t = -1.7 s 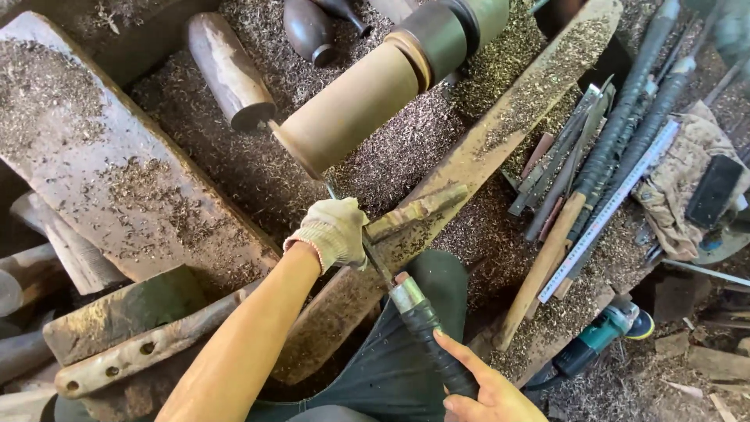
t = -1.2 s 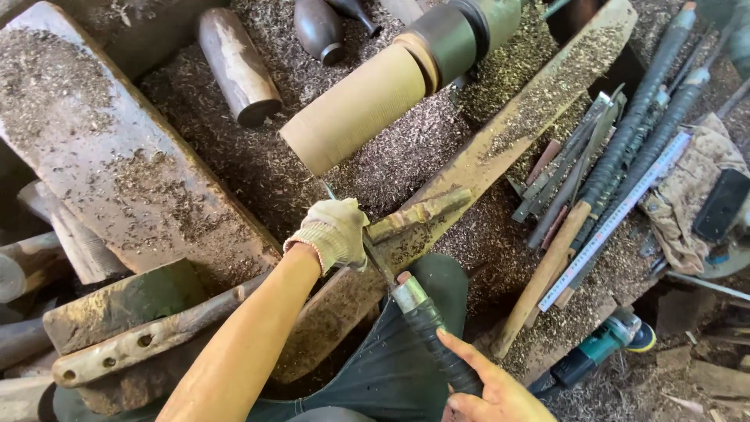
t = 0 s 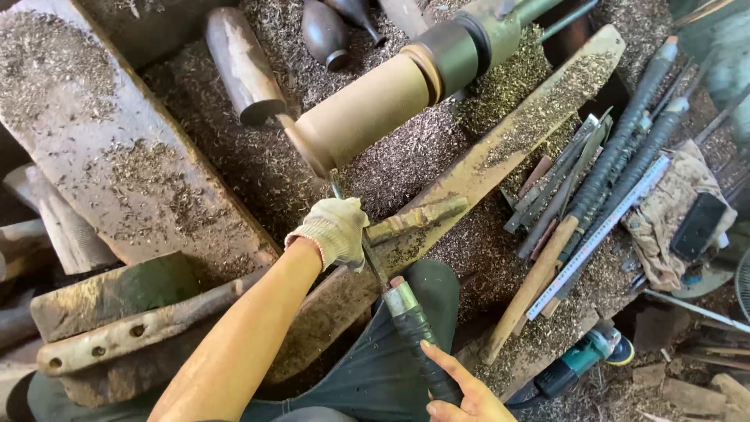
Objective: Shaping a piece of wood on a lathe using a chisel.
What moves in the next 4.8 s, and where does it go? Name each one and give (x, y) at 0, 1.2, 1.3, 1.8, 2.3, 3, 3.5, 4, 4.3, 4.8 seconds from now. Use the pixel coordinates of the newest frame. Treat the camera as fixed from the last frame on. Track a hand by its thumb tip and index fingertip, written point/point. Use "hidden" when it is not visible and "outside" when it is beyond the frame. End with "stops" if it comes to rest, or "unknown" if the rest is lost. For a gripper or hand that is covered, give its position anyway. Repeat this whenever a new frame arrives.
long chisel with black-wrapped handle: (398, 298) (400, 311) (399, 310) (390, 303) (383, 306) (385, 309) (382, 304) (387, 310) stops
left hand: (353, 260)/(346, 239) (357, 269)/(353, 244) (353, 269)/(348, 244) (335, 278)/(328, 246) (333, 275)/(329, 243) (337, 279)/(331, 247) (325, 283)/(326, 248) (332, 240)/(340, 220) (339, 250)/(337, 238) (337, 253)/(336, 242)
right hand: (445, 412)/(424, 352) (418, 421)/(425, 363) (420, 419)/(424, 361) (427, 407)/(424, 353) (410, 418)/(414, 359) (412, 414)/(415, 361) (425, 413)/(417, 356) outside/(418, 360) outside/(420, 366) (432, 414)/(427, 362)

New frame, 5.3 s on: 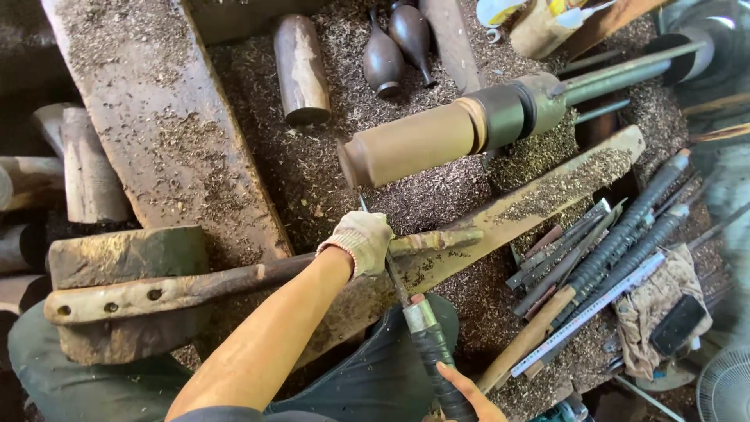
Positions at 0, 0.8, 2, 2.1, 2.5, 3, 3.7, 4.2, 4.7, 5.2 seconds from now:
right hand: (448, 415)/(442, 371) outside/(423, 383) outside/(437, 370) outside/(427, 374) outside/(423, 378) (442, 414)/(439, 365) outside/(425, 375) (442, 402)/(437, 364) (445, 394)/(440, 358) (427, 417)/(430, 374)

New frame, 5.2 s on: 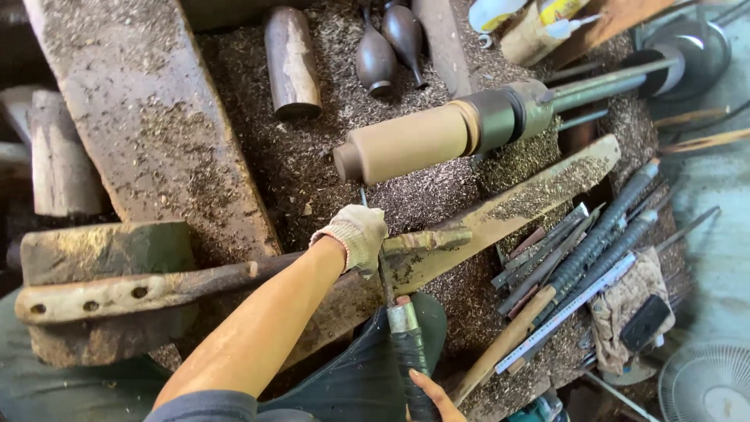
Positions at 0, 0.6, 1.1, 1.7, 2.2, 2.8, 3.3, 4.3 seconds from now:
long chisel with black-wrapped handle: (401, 315) (418, 300) (411, 305) (404, 298) (404, 293) (398, 300) (403, 293) (397, 292)
left hand: (364, 270)/(363, 245) (370, 259)/(366, 238) (370, 262)/(368, 234) (360, 257)/(356, 231) (356, 260)/(350, 230) (358, 262)/(355, 228) (357, 261)/(353, 228) (355, 257)/(358, 221)
right hand: (410, 418)/(414, 375) (446, 402)/(442, 356) (431, 402)/(431, 365) (429, 407)/(426, 361) (434, 400)/(428, 354) (419, 412)/(418, 367) (431, 400)/(425, 353) (422, 402)/(417, 359)

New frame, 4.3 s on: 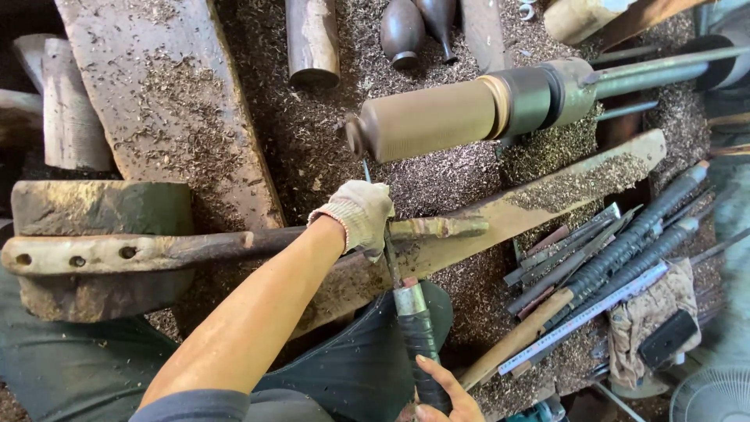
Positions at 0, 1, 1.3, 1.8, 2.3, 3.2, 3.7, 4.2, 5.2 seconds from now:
long chisel with black-wrapped handle: (409, 298) (412, 299) (419, 296) (417, 298) (416, 299) (425, 332) (429, 347) (439, 318) (449, 327)
left hand: (370, 260)/(377, 221) (373, 262)/(378, 221) (374, 259)/(385, 216) (376, 258)/(378, 223) (377, 263)/(377, 224) (364, 162)/(346, 111) (371, 204)/(385, 183) (416, 248)/(419, 238) (424, 227)/(425, 220)

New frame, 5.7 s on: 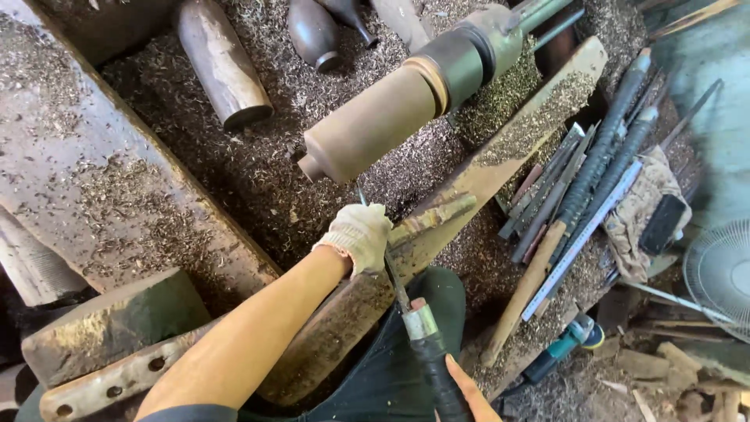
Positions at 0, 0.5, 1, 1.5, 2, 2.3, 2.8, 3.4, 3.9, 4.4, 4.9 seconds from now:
long chisel with black-wrapped handle: (418, 320) (413, 314) (419, 309) (411, 320) (416, 311) stops
left hand: (373, 256)/(371, 241) (362, 263)/(358, 245) (357, 266)/(352, 247) (367, 270)/(366, 246) (363, 274)/(357, 248) (367, 269)/(356, 244) (363, 273)/(355, 247) (362, 279)/(354, 250) (356, 276)/(347, 248) (366, 270)/(357, 241) (367, 278)/(360, 244)
right hand: (447, 402)/(448, 356) (450, 375)/(440, 354) (453, 400)/(454, 347) (433, 404)/(436, 360) (446, 397)/(443, 352) (463, 387)/(451, 346) (446, 402)/(446, 353) (444, 401)/(440, 361) (455, 398)/(448, 351) (443, 404)/(442, 351) (445, 405)/(443, 355)

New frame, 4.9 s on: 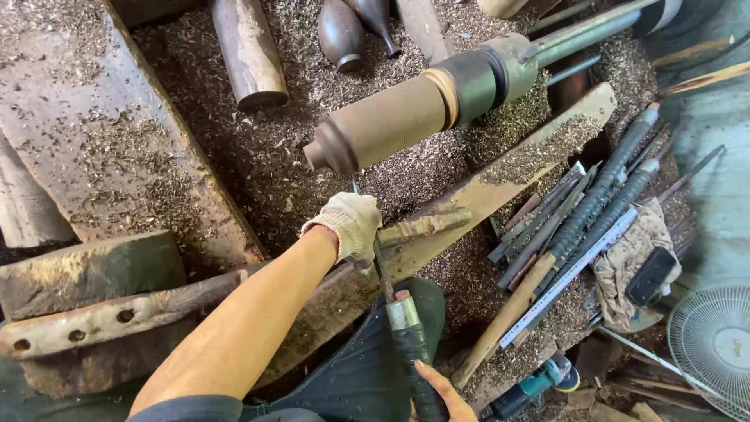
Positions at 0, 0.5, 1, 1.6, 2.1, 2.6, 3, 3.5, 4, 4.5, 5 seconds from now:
long chisel with black-wrapped handle: (402, 311) (407, 302) (405, 311) (402, 308) (410, 295) (398, 303) (393, 306) (390, 299) (397, 291) (389, 299) (384, 296)
left hand: (361, 270)/(359, 237) (357, 268)/(353, 236) (365, 266)/(360, 233) (358, 272)/(356, 236) (356, 266)/(352, 232) (352, 268)/(350, 229) (351, 261)/(352, 228) (344, 261)/(342, 223) (342, 260)/(340, 221) (344, 258)/(340, 223) (343, 252)/(343, 219)
right hand: (415, 415)/(421, 365) (437, 397)/(434, 351) (420, 415)/(425, 361) (419, 408)/(423, 361) (442, 391)/(439, 343) (414, 408)/(420, 358) (404, 413)/(415, 359) (407, 405)/(413, 355) (427, 397)/(426, 342) (404, 404)/(414, 352) (400, 407)/(405, 352)

